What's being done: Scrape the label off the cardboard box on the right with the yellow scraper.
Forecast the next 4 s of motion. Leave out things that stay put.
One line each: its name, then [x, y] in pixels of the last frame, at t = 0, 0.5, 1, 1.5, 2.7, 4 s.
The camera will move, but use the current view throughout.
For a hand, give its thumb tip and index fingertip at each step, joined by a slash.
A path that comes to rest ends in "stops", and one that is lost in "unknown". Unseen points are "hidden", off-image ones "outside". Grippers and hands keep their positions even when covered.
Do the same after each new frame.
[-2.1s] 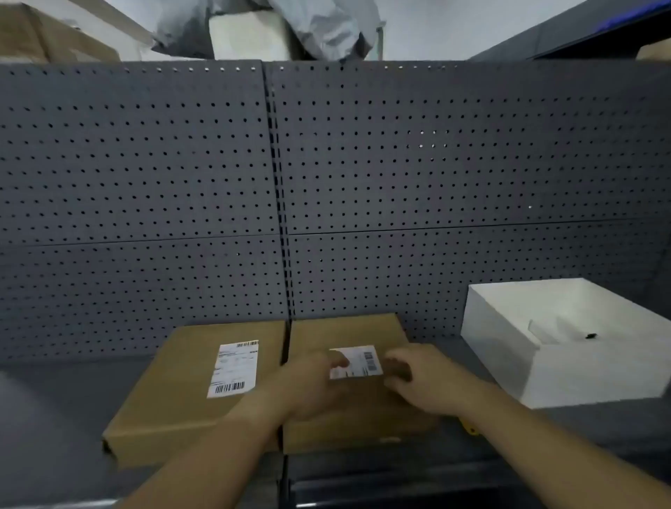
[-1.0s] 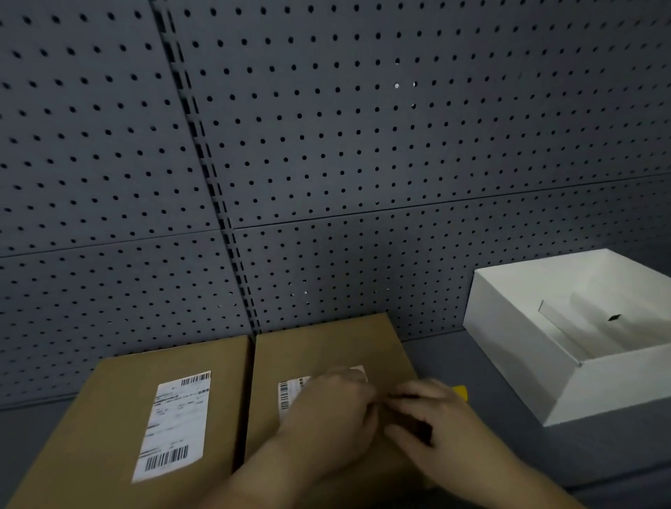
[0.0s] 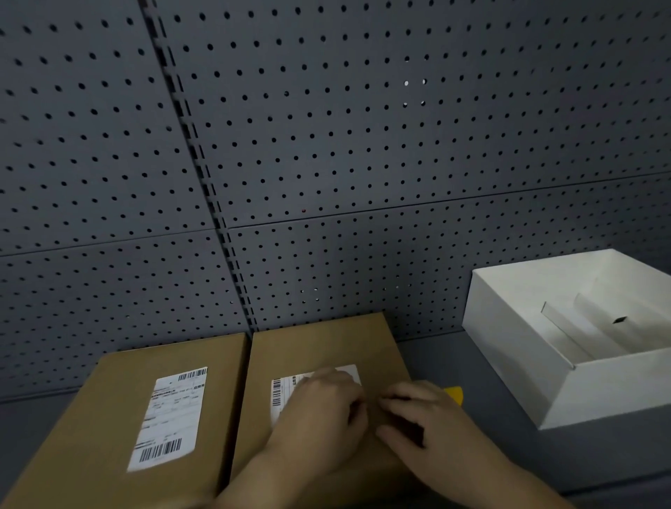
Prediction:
yellow plastic scraper: [454, 396] [454, 396] [454, 396] [456, 415] [446, 390] [385, 430]
left hand: [367, 402]/[365, 407] [367, 402]/[367, 408] [366, 406]/[368, 410] [363, 414]/[364, 417] [362, 414]/[365, 419] [363, 398]/[364, 401]
right hand: [374, 423]/[365, 391] [374, 422]/[366, 390] [418, 412]/[416, 380] [450, 442]/[463, 426] [459, 410]/[465, 403] [387, 426]/[382, 422]

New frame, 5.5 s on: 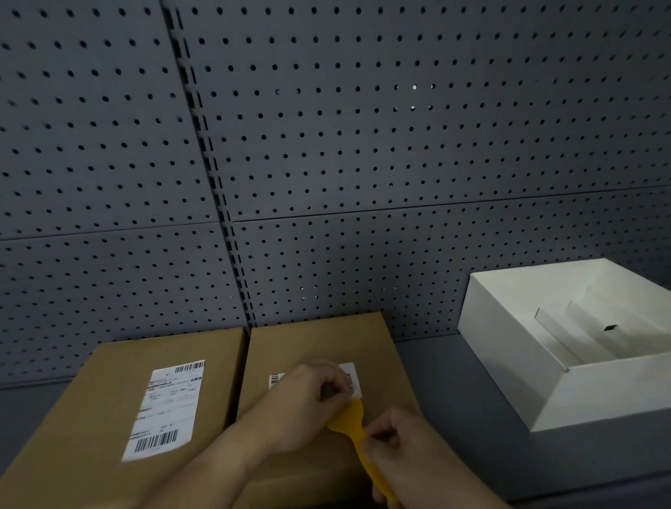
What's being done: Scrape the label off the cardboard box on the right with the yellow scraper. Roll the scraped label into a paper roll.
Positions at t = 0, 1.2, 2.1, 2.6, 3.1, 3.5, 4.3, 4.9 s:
yellow plastic scraper: [360, 441] [326, 474] [308, 475] [420, 400] [435, 405] [435, 403] hidden hidden
white shipping label: [348, 376] [348, 376] [348, 376] [348, 376] [348, 376] [348, 376] [343, 371] [329, 383]
left hand: [351, 394]/[352, 402] [349, 382]/[352, 387] [350, 382]/[349, 388] [348, 386]/[354, 391] [350, 389]/[355, 395] [349, 389]/[353, 394] [349, 389]/[352, 396] [321, 402]/[318, 401]
right hand: [357, 435]/[358, 431] [349, 432]/[349, 429] [339, 430]/[336, 428] [436, 387]/[433, 399] [444, 400]/[444, 407] [444, 403]/[444, 409] [349, 389]/[345, 385] [353, 390]/[347, 393]

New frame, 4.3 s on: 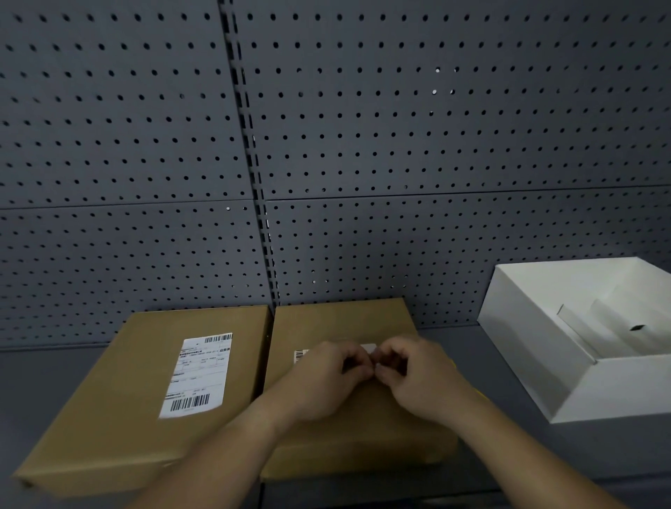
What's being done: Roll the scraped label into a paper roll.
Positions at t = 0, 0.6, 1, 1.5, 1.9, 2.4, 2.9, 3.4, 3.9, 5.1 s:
white shipping label: [367, 351] [352, 361] [348, 360] [345, 359] [344, 359] [343, 358] [340, 359] [340, 359] stops
left hand: [374, 367]/[378, 374] [346, 378]/[343, 377] [342, 376]/[340, 372] [335, 372]/[336, 369] [334, 365]/[338, 366] [328, 365]/[333, 363] [321, 366]/[325, 373] [315, 366]/[316, 370] [314, 364]/[316, 364] [311, 358]/[304, 369]
right hand: [374, 367]/[370, 364] [377, 369]/[372, 370] [359, 373]/[368, 378] [356, 370]/[365, 374] [357, 371]/[365, 372] [359, 369]/[367, 369] [360, 367]/[372, 372] [364, 368]/[369, 367] [359, 371]/[367, 367] [362, 362]/[371, 365]

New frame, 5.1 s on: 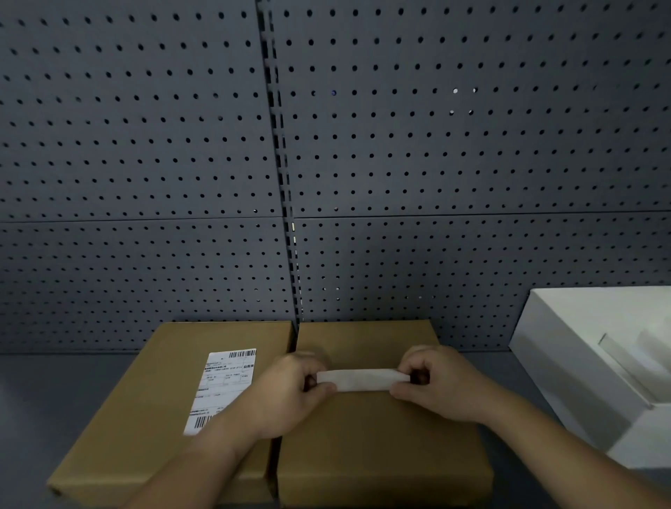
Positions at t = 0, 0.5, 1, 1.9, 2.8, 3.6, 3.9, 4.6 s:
white shipping label: [361, 380] [359, 379] [360, 378] [360, 373] [357, 368] [358, 365] [359, 362] [359, 359]
left hand: [335, 381]/[328, 393] [338, 390]/[328, 392] [335, 380]/[325, 386] [336, 375]/[319, 381] [332, 373]/[317, 383] [330, 365]/[329, 376] [331, 374]/[332, 372] [330, 381]/[335, 374]
right hand: [388, 389]/[398, 393] [386, 383]/[403, 391] [383, 397]/[392, 390] [385, 380]/[398, 391] [384, 374]/[397, 385] [387, 369]/[409, 378] stops

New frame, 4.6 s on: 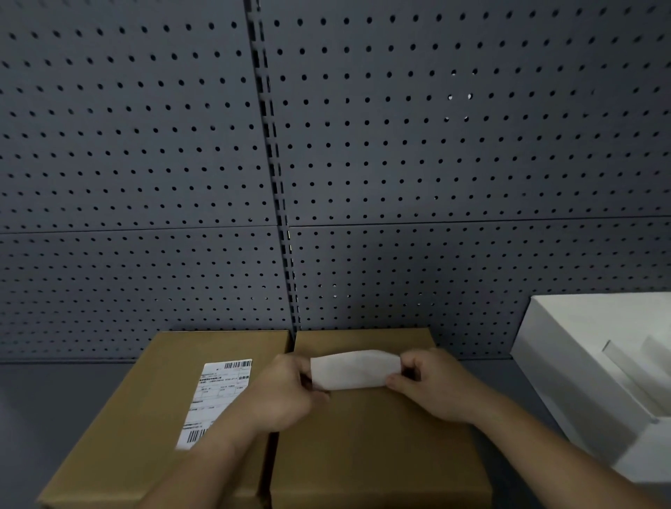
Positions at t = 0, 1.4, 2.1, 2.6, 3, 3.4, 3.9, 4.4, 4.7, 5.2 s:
white shipping label: [355, 369] [357, 364] [355, 362] [357, 362] [354, 357] [356, 350] [364, 352] [385, 353] [386, 361] [440, 357]
left hand: [326, 392]/[331, 385] [323, 370]/[319, 384] [319, 373]/[322, 383] [319, 371]/[317, 381] [322, 371]/[320, 380] [320, 358]/[316, 376] [330, 359]/[319, 333] [373, 358]/[372, 347] [377, 365]/[377, 346] [428, 361]/[414, 336]
right hand: [384, 374]/[402, 389] [385, 370]/[395, 387] [384, 366]/[385, 379] [382, 378]/[386, 378] [381, 366]/[374, 359] [381, 364]/[378, 344] [383, 372]/[385, 321] [381, 376]/[384, 326] [393, 384]/[393, 328] [421, 401]/[434, 317]

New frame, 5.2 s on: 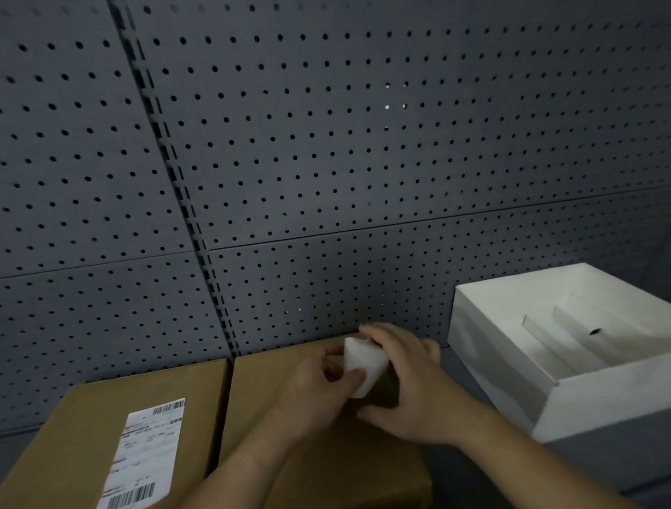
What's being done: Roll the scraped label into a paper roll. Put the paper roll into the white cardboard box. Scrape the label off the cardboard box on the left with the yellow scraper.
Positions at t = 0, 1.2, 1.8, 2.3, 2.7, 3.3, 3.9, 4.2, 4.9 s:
yellow plastic scraper: hidden [448, 415] [439, 412] [435, 412] [436, 412] [434, 404] [399, 374] [276, 421] outside
white shipping label: [365, 364] [447, 363] [465, 384] [461, 388] stops
left hand: [362, 367]/[348, 344] [447, 380]/[440, 340] [454, 394]/[449, 367] [450, 379]/[446, 374] [441, 372]/[439, 364] [396, 365]/[386, 332] [317, 428]/[306, 378] [210, 462]/[216, 406] [160, 496]/[151, 491]
right hand: [357, 409]/[362, 323] [446, 409]/[471, 337] [447, 426]/[448, 417] [450, 423]/[452, 418] [442, 436]/[449, 406] [440, 409]/[434, 402] [409, 376]/[405, 372] [301, 418]/[293, 401] [212, 500]/[197, 498]

